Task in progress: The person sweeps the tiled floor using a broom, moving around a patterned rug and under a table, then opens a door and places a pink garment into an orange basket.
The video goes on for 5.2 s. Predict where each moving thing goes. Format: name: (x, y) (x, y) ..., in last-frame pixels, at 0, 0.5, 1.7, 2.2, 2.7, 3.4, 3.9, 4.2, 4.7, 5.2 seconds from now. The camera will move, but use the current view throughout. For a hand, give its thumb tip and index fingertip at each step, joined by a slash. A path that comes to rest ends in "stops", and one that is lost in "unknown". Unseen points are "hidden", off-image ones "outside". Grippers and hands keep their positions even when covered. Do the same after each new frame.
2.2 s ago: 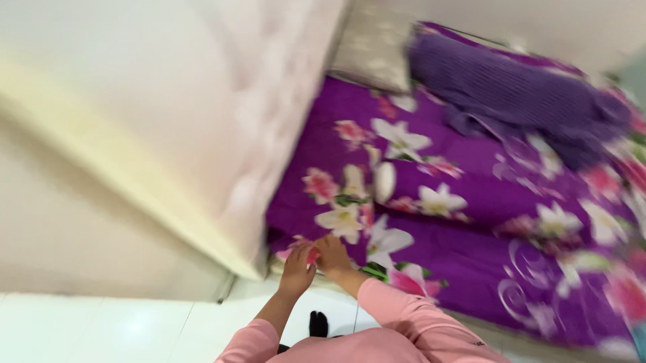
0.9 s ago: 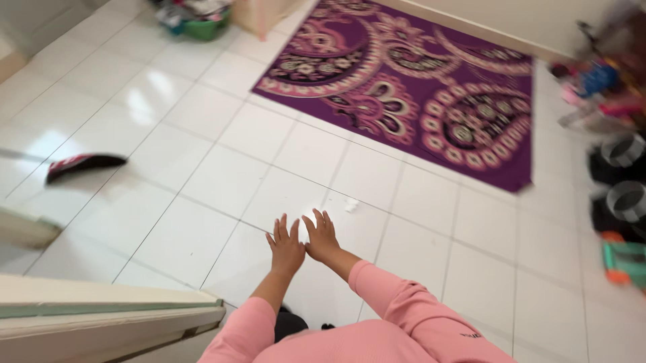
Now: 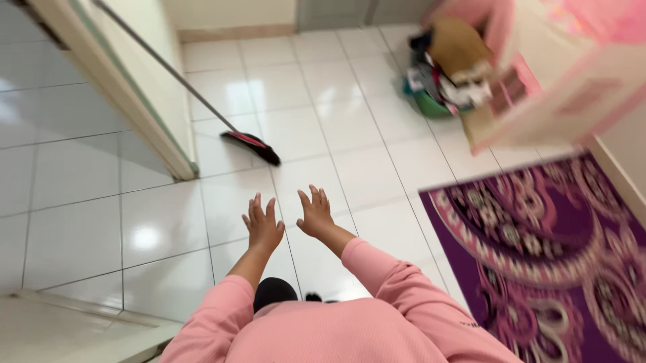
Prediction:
broom with grey handle and pink-black head: (197, 96) (197, 96) (232, 25) (296, 56) (364, 69) (356, 17) (364, 70) (377, 108) (402, 90) (411, 125)
left hand: (281, 223)/(272, 199) (197, 115)/(187, 100) outside outside outside outside outside outside outside (471, 11)/(479, 20)
right hand: (299, 222)/(300, 191) (225, 126)/(228, 95) outside (306, 3)/(308, 6) (361, 3)/(360, 3) outside (378, 8)/(377, 4) (394, 38)/(393, 39) (422, 26)/(420, 23) (442, 56)/(439, 57)

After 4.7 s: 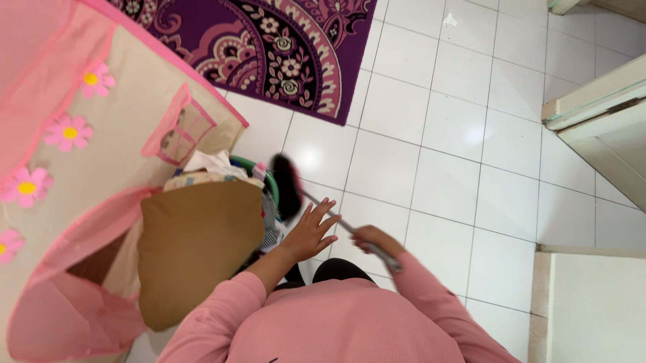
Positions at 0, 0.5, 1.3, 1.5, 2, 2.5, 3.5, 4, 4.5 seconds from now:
broom with grey handle and pink-black head: (331, 215) (356, 152) (399, 83) (351, 51) (286, 18) outside outside outside outside
left hand: (337, 240)/(339, 218) (312, 188)/(315, 165) (318, 78)/(317, 60) (302, 54)/(301, 37) (246, 6)/outside outside outside outside outside
right hand: (353, 232)/(353, 240) (350, 176)/(350, 179) (386, 103)/(387, 108) (351, 76)/(353, 77) (304, 31)/(305, 35) (319, 19)/(322, 24) outside outside outside

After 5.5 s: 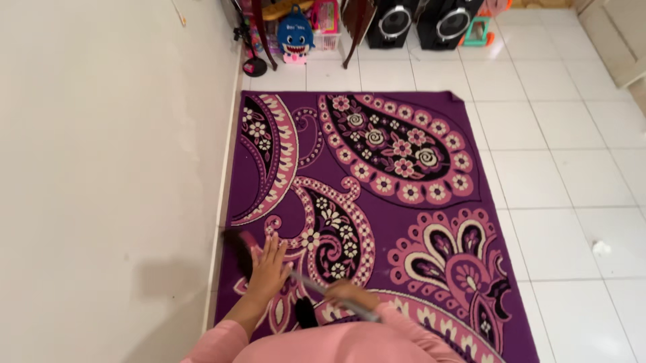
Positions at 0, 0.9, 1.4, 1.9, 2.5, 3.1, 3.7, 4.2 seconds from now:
broom with grey handle and pink-black head: (298, 277) (451, 180) (296, 166) (456, 149) (273, 97) (419, 95) (333, 24) (434, 45)
left hand: (290, 265)/(283, 241) (290, 183)/(283, 168) (309, 156)/(304, 141) (311, 135)/(305, 123) (290, 83)/(292, 71) (291, 63)/(289, 54) (336, 34)/(334, 25) (343, 30)/(341, 22)
right hand: (321, 304)/(325, 306) (402, 200)/(402, 201) (323, 181)/(323, 184) (443, 172)/(444, 176) (325, 123)/(322, 122) (412, 107)/(411, 114) (354, 46)/(352, 47) (433, 57)/(433, 62)

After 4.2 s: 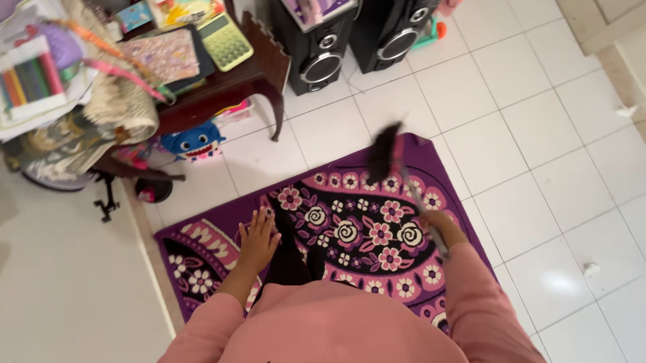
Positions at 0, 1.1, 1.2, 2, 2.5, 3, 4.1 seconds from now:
broom with grey handle and pink-black head: (412, 192) (431, 105) (424, 109) (444, 138) (403, 159) (487, 140) (447, 102)
left hand: (279, 234)/(271, 214) (291, 125)/(296, 110) (296, 125)/(303, 110) (369, 120)/(376, 105) (373, 118)/(377, 104) (380, 120)/(383, 106) (359, 63)/(364, 52)
right hand: (419, 221)/(418, 222) (404, 139)/(407, 142) (402, 151)/(400, 154) (427, 170)/(431, 170) (421, 189)/(417, 193) (462, 162)/(465, 165) (430, 119)/(429, 124)

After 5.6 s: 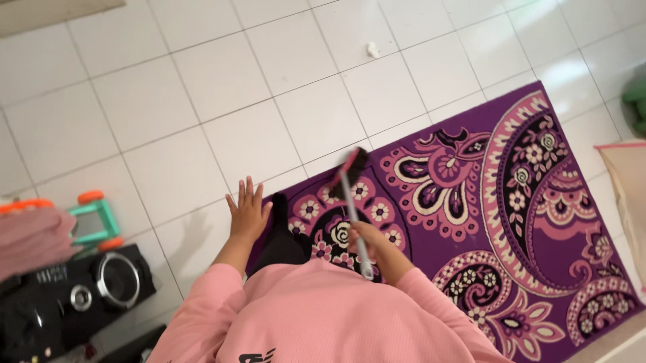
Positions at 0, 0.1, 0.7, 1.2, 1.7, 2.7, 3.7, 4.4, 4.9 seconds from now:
broom with grey handle and pink-black head: (351, 210) (333, 199) (365, 146) (415, 170) (434, 123) (465, 84) (549, 65) outside outside
left hand: (271, 204)/(260, 184) (276, 198)/(267, 178) (280, 130)/(278, 111) (342, 124)/(345, 107) (422, 119)/(426, 103) (465, 63)/(469, 50) (513, 30)/(506, 18) (534, 11)/(525, 0) outside
right hand: (350, 225)/(351, 228) (333, 212)/(336, 217) (379, 199)/(373, 196) (392, 184)/(389, 187) (443, 158)/(441, 158) (467, 104)/(464, 107) (545, 94)/(544, 90) outside (577, 8)/(576, 14)

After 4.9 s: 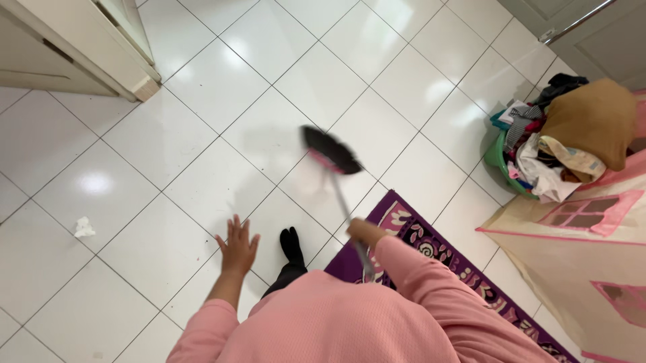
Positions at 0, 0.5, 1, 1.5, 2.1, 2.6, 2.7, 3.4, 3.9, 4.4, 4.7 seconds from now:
broom with grey handle and pink-black head: (341, 199) (278, 188) (427, 66) (319, 109) (313, 43) outside outside (188, 47) outside (196, 95) (129, 113)
left hand: (257, 235)/(245, 219) (257, 183)/(244, 170) (290, 134)/(273, 126) (285, 139)/(267, 139) (228, 88)/(211, 89) (212, 54)/(190, 55) (213, 49)/(191, 51) (228, 86)/(211, 97) (193, 132)/(175, 145) (213, 153)/(199, 170) (204, 156)/(192, 174)
right hand: (341, 235)/(344, 237) (314, 197)/(327, 201) (429, 91)/(434, 95) (345, 128)/(348, 127) (379, 29)/(378, 29) outside outside (214, 9)/(220, 5) outside (211, 62)/(223, 47) (150, 65)/(165, 60)

